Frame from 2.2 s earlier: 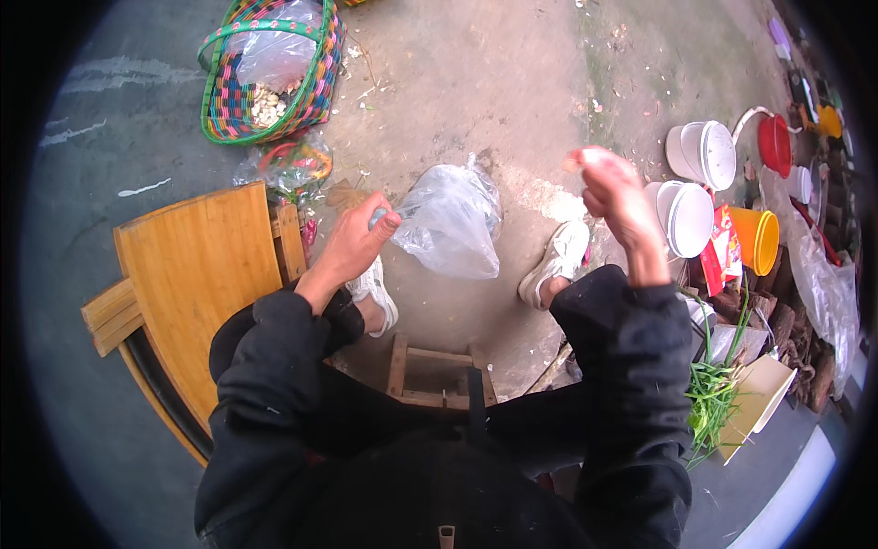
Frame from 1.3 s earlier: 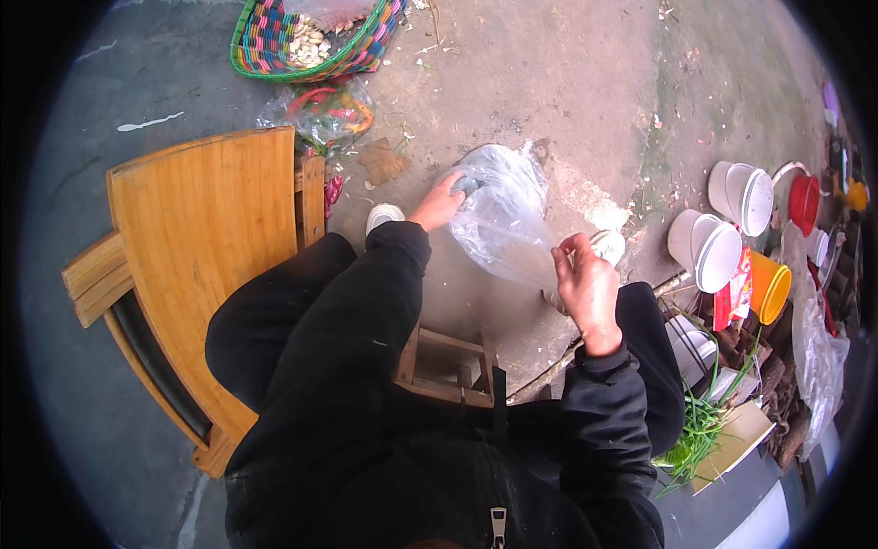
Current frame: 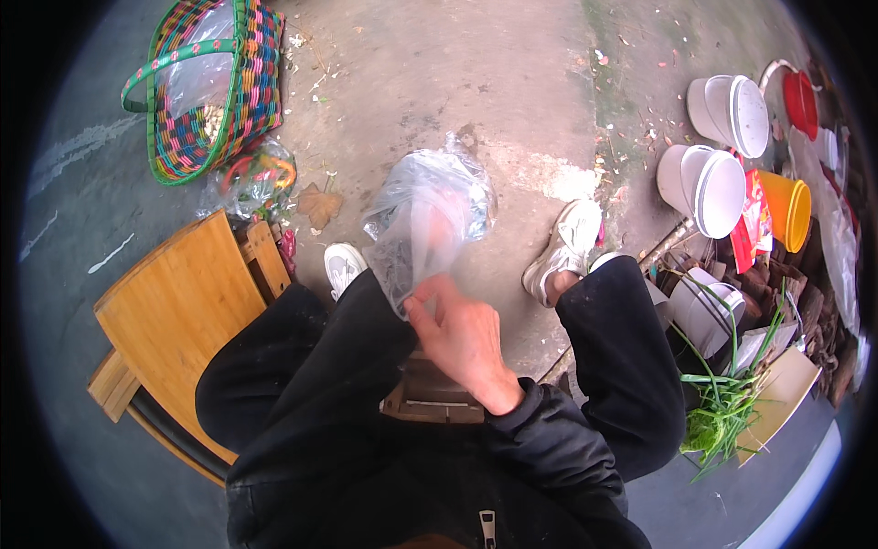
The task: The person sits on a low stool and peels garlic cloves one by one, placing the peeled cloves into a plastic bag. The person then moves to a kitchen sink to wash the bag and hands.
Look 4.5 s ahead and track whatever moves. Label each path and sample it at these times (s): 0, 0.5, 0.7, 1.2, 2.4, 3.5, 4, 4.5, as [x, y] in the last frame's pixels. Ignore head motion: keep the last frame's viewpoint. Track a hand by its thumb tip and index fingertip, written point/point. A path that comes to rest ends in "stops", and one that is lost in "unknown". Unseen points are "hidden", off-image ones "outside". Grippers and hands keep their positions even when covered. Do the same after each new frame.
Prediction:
clear plastic bag of shrimp: [428, 217] [426, 212] [427, 214] [427, 216] [420, 226] [390, 233] stops
gray raw shrimp: hidden hidden hidden hidden hidden [426, 302] [424, 304] [380, 286]
right hand: [415, 303]/[426, 296] [436, 292]/[433, 284] [436, 289]/[431, 279] [437, 280]/[433, 274] [478, 241]/[472, 238] [450, 320]/[437, 289] [442, 323]/[420, 297] [434, 289]/[432, 269]

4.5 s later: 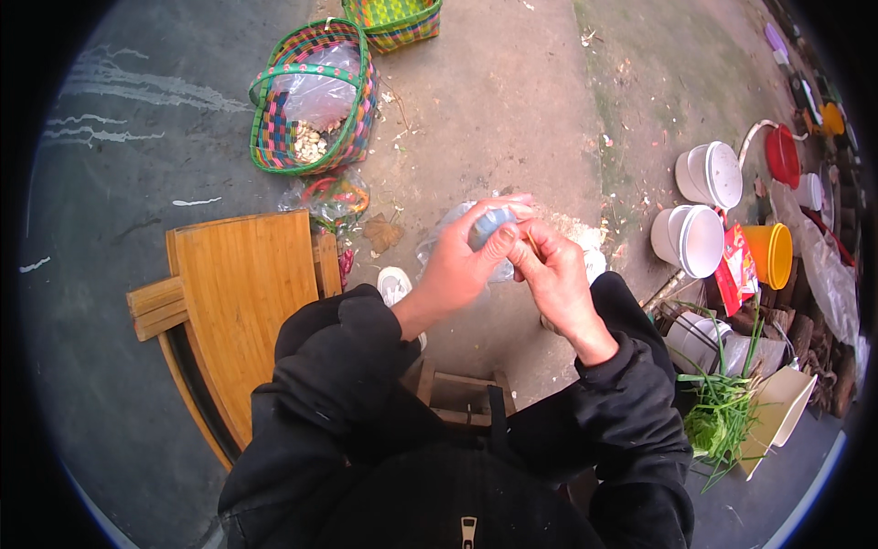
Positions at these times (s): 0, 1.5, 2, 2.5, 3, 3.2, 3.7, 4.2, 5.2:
gray raw shrimp: [490, 225] [487, 248] [485, 252] [490, 253] [491, 248] [495, 257] [487, 249] [493, 254] [486, 250]
wooden toothpick: [532, 243] [509, 253] [503, 256] [503, 256] [505, 242] [506, 236] [503, 250] stops
left hand: [514, 227]/[523, 204] [510, 272]/[504, 234] [512, 276]/[496, 239] [515, 277]/[499, 239] [511, 262]/[500, 239] [517, 274]/[502, 246] [512, 267]/[491, 238] [517, 278]/[499, 243] [511, 275]/[488, 240]
right hand: [510, 245]/[506, 240] [517, 264]/[515, 257] [515, 269]/[514, 259] [509, 264]/[506, 262] [507, 255]/[505, 250] [509, 246]/[503, 244] [519, 259]/[510, 253] [513, 260]/[509, 260] [517, 259]/[510, 260]

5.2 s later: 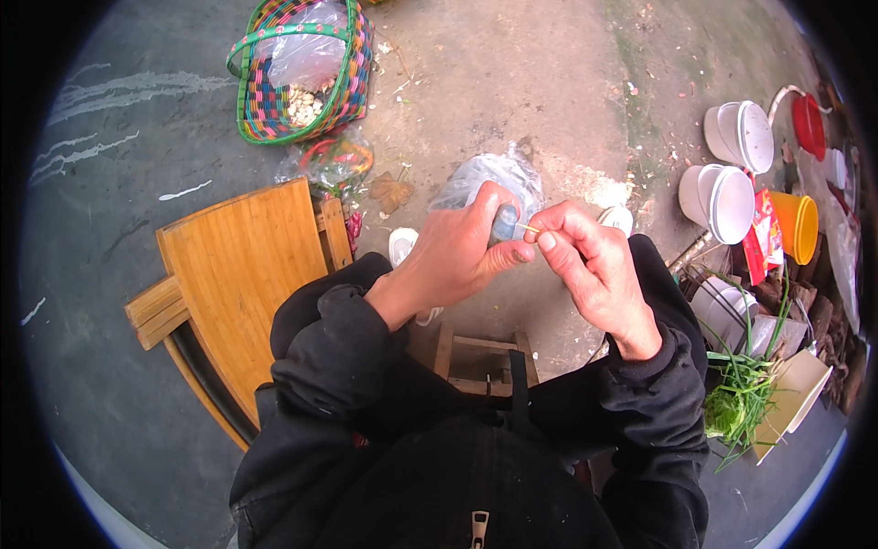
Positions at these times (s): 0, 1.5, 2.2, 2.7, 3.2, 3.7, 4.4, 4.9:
wooden toothpick: [528, 229] [541, 209] [548, 206] [541, 226] [536, 225] [551, 207] [522, 232] [522, 231]
left hand: [535, 254]/[507, 208] [540, 259]/[510, 210] [541, 264]/[514, 216] [540, 259]/[508, 220] [539, 261]/[508, 226] [526, 258]/[511, 216] [535, 264]/[498, 209] [530, 263]/[506, 217]
right hand: [543, 236]/[534, 236] [543, 222]/[538, 211] [542, 219]/[537, 215] [536, 233]/[526, 211] [532, 236]/[533, 223] [540, 219]/[531, 220] [535, 246]/[531, 239] [530, 238]/[525, 241]

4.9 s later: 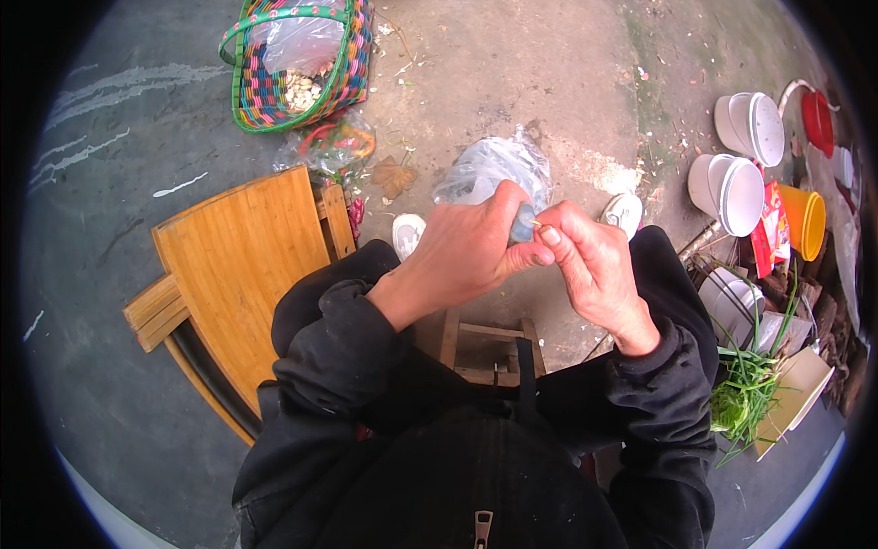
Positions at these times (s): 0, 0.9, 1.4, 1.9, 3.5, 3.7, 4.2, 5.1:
clear plastic bag of shrimp: [494, 172] [494, 172] [494, 172] [486, 190] [518, 169] [518, 170] [525, 188] [526, 194]
gray raw shrimp: [523, 224] [477, 193] [465, 186] [494, 197] hidden hidden hidden hidden
wooden toothpick: [536, 224] [570, 197] [500, 274] [544, 202] hidden hidden hidden hidden
left hand: [544, 257]/[518, 207] [494, 209]/[459, 182] [455, 189]/[445, 182] [448, 195]/[462, 206] [500, 216]/[502, 209] [497, 217]/[500, 210] [482, 224]/[482, 215] [538, 245]/[537, 187]
right hand: [545, 232]/[538, 234] [562, 211]/[567, 204] [518, 276]/[513, 269] [549, 210]/[544, 206] [530, 295]/[523, 281] [529, 295]/[522, 282] [545, 263]/[540, 254] [544, 231]/[528, 212]

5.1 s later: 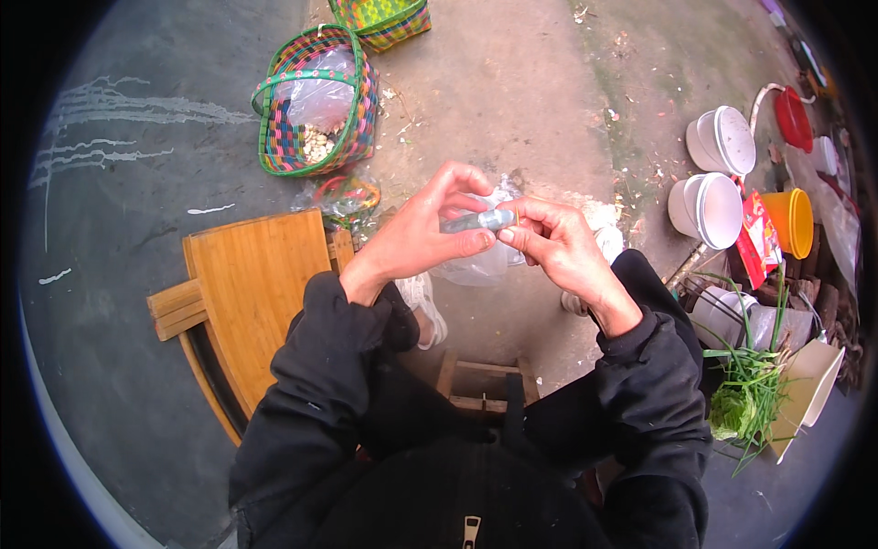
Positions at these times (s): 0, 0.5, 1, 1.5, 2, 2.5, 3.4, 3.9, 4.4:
gray raw shrimp: [477, 221] [478, 210] [461, 206] [463, 231] [471, 235] [482, 239] [485, 230] stops
wooden toothpick: hidden [514, 211] [520, 210] [500, 228] [489, 233] [491, 228] [494, 220] [490, 215] [499, 215]
left hand: [495, 240]/[496, 200] [505, 214]/[513, 181] [493, 209]/[491, 199] [509, 253]/[477, 230] [516, 279]/[478, 231] [520, 276]/[483, 227] [517, 244]/[493, 217] [516, 245]/[491, 222] [516, 248]/[489, 225]
right hand: [505, 235]/[492, 222] [504, 220]/[492, 219] [520, 218]/[507, 217] [513, 237]/[515, 232] [506, 245]/[504, 241] [511, 247]/[507, 246] [500, 229]/[493, 223] [501, 227]/[495, 212] [505, 220]/[500, 213]

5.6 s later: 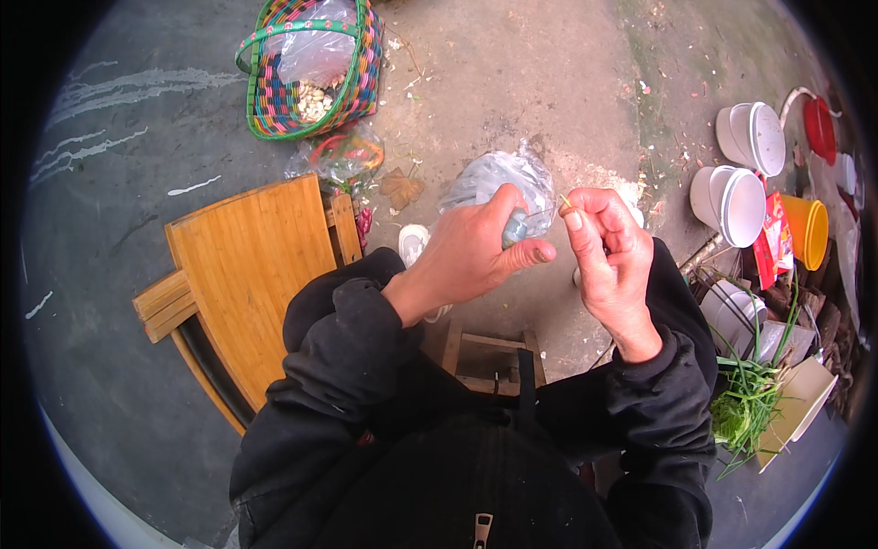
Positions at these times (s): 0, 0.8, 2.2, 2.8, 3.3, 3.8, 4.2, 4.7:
clear plastic bag of shrimp: [499, 187] [499, 187] [462, 194] [470, 173] [514, 157] [522, 165] [509, 218] [525, 251]
gray raw shrimp: [514, 226] [439, 195] [490, 202] hidden hidden hidden hidden hidden
left hand: [554, 259]/[519, 210] [462, 185]/[447, 197] [457, 189]/[469, 198] [513, 241]/[515, 240] [498, 249]/[496, 248] [493, 232]/[490, 231] [479, 218]/[475, 211] [495, 231]/[492, 222]
right hand: [565, 217]/[564, 209] [641, 164]/[633, 147] [547, 213]/[548, 211] [525, 270]/[524, 264] [516, 289]/[520, 286] [519, 286]/[522, 282] [534, 254]/[542, 255] [565, 241]/[565, 237]

